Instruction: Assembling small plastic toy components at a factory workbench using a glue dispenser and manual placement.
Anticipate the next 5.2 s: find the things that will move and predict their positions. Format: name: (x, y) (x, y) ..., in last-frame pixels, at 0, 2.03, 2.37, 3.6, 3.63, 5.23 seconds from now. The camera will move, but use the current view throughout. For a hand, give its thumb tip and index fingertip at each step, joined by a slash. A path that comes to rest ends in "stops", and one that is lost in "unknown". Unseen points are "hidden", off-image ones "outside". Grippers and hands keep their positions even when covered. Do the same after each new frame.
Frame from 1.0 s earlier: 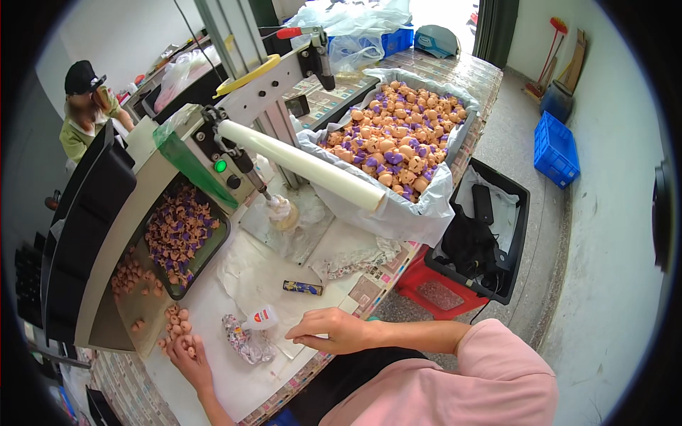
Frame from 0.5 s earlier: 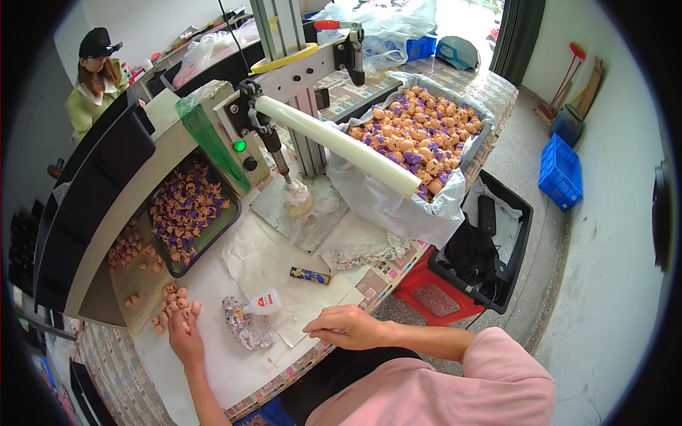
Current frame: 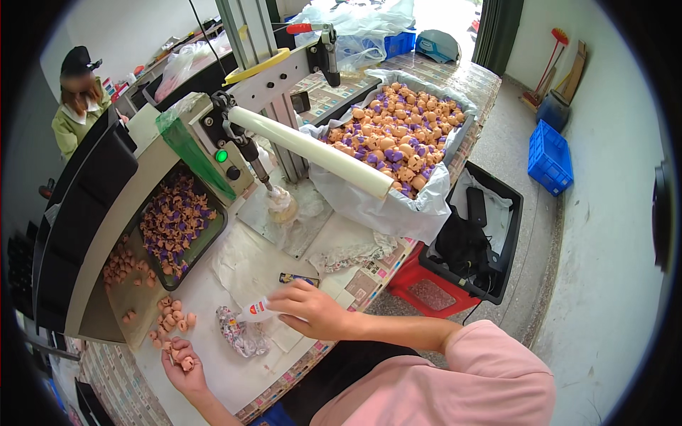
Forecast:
white glue bottle with yellow nozzle: (261, 309) (305, 339) (300, 348) stops
handful of peach doll heads: (182, 359) (255, 388) stops
left hand: (163, 349)/(166, 339) (243, 372)/(244, 359) (243, 374)/(244, 361) (249, 374)/(247, 362) stops
right hand: (285, 318)/(272, 306) (272, 369)/(275, 353) (268, 377)/(269, 360) (275, 375)/(276, 359) stops

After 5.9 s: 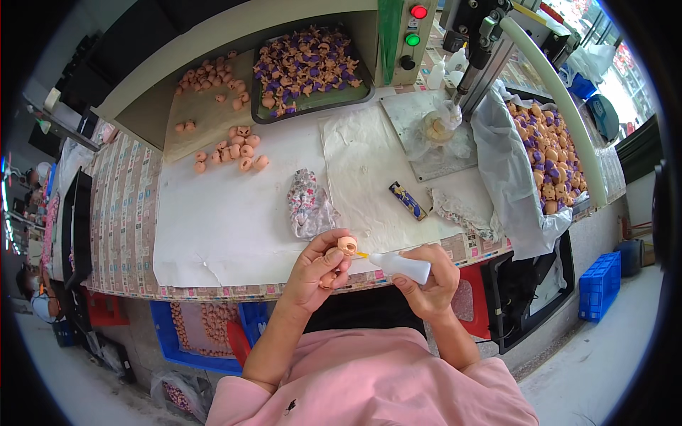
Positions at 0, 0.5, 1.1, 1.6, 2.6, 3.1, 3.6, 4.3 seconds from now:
white glue bottle with yellow nozzle: (403, 266) (405, 267) (410, 260) (403, 264) (344, 194) stops
handful of peach doll heads: (328, 278) (328, 278) (316, 283) (308, 281) (257, 289) (250, 280) (283, 296) hidden
peach doll head: (347, 245) (346, 245) (333, 249) (325, 248) (265, 254) (257, 242) (302, 261) (332, 297)
purple and peach doll body: hidden hidden hidden hidden hidden hidden (321, 259) (350, 295)
left hand: (339, 254)/(345, 233) (338, 253)/(344, 233) (322, 254)/(334, 237) (315, 252)/(328, 238) (252, 256)/(271, 240) (248, 251)/(261, 229) (292, 269)/(306, 248) (324, 303)/(333, 286)
right hand: (391, 277)/(408, 257) (396, 276)/(411, 258) (390, 272)/(404, 257) (372, 278)/(389, 261) (306, 132)/(303, 122) (296, 82)/(293, 77) (324, 265)/(317, 245) (352, 298)/(338, 282)

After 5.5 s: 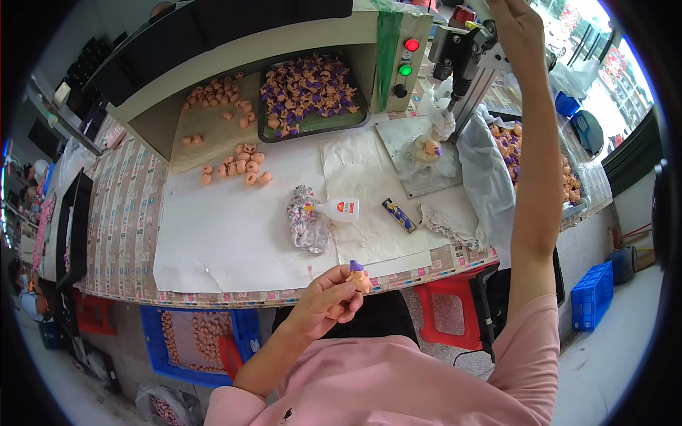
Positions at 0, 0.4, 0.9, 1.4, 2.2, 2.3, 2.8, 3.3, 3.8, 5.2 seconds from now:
white glue bottle with yellow nozzle: (342, 209) (342, 209) (342, 209) hidden hidden hidden hidden hidden hidden (357, 244)
handful of peach doll heads: (335, 311) (304, 296) (341, 268) (409, 221) hidden hidden hidden hidden hidden (283, 297)
peach doll head: (359, 282) (321, 264) (358, 237) (425, 191) (446, 138) (447, 139) (454, 143) (451, 144) hidden hidden
purple and peach doll body: (355, 267) (310, 254) (347, 228) (419, 177) (442, 129) (442, 132) (446, 138) hidden hidden hidden
assembled purple and peach doll: (430, 149) (429, 141) (478, 166) (547, 183) hidden hidden hidden hidden hidden hidden
white press lever handle: (501, 13) (431, 2) (431, 2) (431, 2) (431, 2) (431, 2) (431, 2) (496, 13) (546, 85) (522, 123)
left hand: (348, 284)/(361, 275) (315, 271)/(322, 255) (352, 242)/(358, 229) (422, 190)/(423, 187) (452, 142)/(444, 137) (451, 143)/(444, 134) (453, 149)/(448, 139) (450, 149)/(443, 140) (440, 146)/(433, 134) (287, 274)/(292, 263)
right hand: outside (434, 152)/(439, 137) (469, 173)/(480, 158) (536, 194)/(532, 181) (560, 174)/(567, 163) (556, 171)/(563, 159) (512, 37)/(526, 21) (567, 3)/outside (596, 73)/(573, 69) (337, 261)/(341, 238)

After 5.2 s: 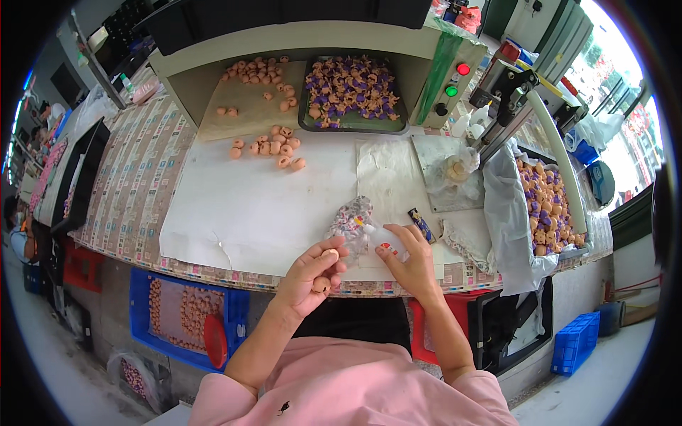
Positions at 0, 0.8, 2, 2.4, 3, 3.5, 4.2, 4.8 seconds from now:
white glue bottle with yellow nozzle: (385, 244) (396, 262) (476, 335) stops
handful of peach doll heads: (323, 277) (378, 281) hidden hidden hidden hidden hidden hidden
blue patterned lighter: (421, 225) (419, 221) (443, 308) stops
left hand: (333, 254)/(339, 245) (402, 277)/(400, 268) (476, 343)/(471, 338) (478, 341)/(472, 337) (477, 339)/(470, 336) stops
right hand: (382, 250)/(390, 229) (440, 227)/(448, 214) (493, 312)/(481, 324) (493, 312)/(482, 326) (491, 310)/(479, 325) stops

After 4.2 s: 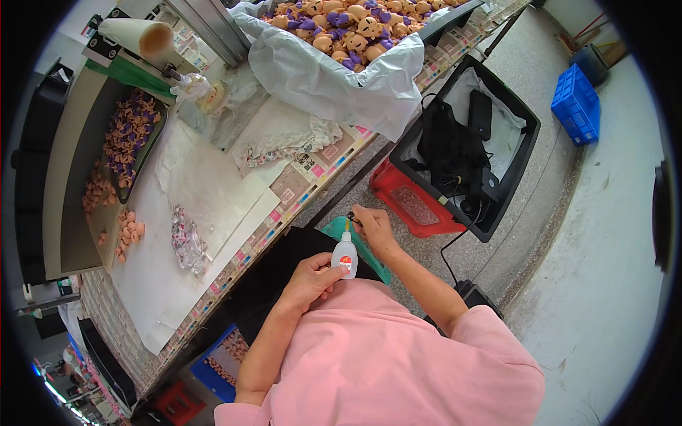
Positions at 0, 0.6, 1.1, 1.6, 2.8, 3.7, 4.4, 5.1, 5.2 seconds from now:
white glue bottle with yellow nozzle: (345, 257) (343, 257) (337, 259) (334, 261) (176, 307) (143, 295) (147, 301) (147, 292) (147, 293)
handful of peach doll heads: hidden hidden hidden hidden hidden (161, 358) (151, 339) (149, 333) (149, 333)
blue patterned lighter: (353, 217) (355, 215) (354, 217) (355, 219) (218, 185) stops
left hand: (348, 268)/(345, 267) (345, 269)/(343, 269) (340, 269)/(338, 270) (336, 272)/(336, 272) (184, 319)/(194, 311) (150, 349)/(153, 336) (139, 328)/(140, 316) (144, 326)/(138, 314) (145, 326)/(138, 314)
right hand: (357, 205)/(359, 230) (355, 206)/(358, 230) (350, 208)/(354, 232) (348, 209)/(351, 234) (178, 305)/(177, 288) (143, 297)/(138, 288) (147, 306)/(144, 294) (145, 297)/(146, 283) (145, 298)/(146, 284)

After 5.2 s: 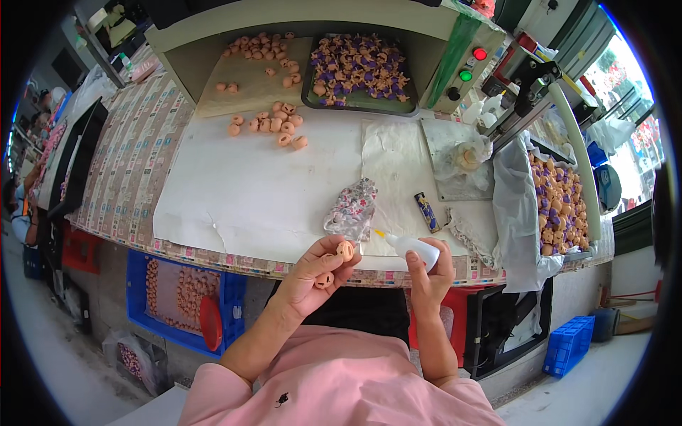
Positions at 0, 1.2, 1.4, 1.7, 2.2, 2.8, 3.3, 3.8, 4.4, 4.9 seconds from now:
white glue bottle with yellow nozzle: (415, 251) (403, 264) (406, 265) (409, 267) (416, 276) (411, 277) (416, 273) (419, 268) (401, 212) (405, 207)
handful of peach doll heads: (329, 269) (335, 266) (336, 267) (336, 266) (340, 266) (341, 265) (343, 263) (341, 264) (350, 275) (347, 279)
left hand: (339, 260)/(340, 239) (341, 251)/(346, 235) (342, 251)/(347, 236) (343, 251)/(347, 237) (351, 261)/(349, 240) (353, 263)/(349, 243) (355, 263)/(351, 242) (347, 251)/(350, 235) (349, 244)/(374, 249) (349, 257)/(367, 245)
right hand: (409, 252)/(420, 244) (394, 268)/(407, 257) (396, 268)/(410, 257) (401, 270)/(415, 259) (406, 279)/(421, 269) (402, 279)/(414, 270) (407, 276)/(422, 265) (410, 272)/(424, 262) (396, 222)/(406, 205) (415, 169)/(412, 159)

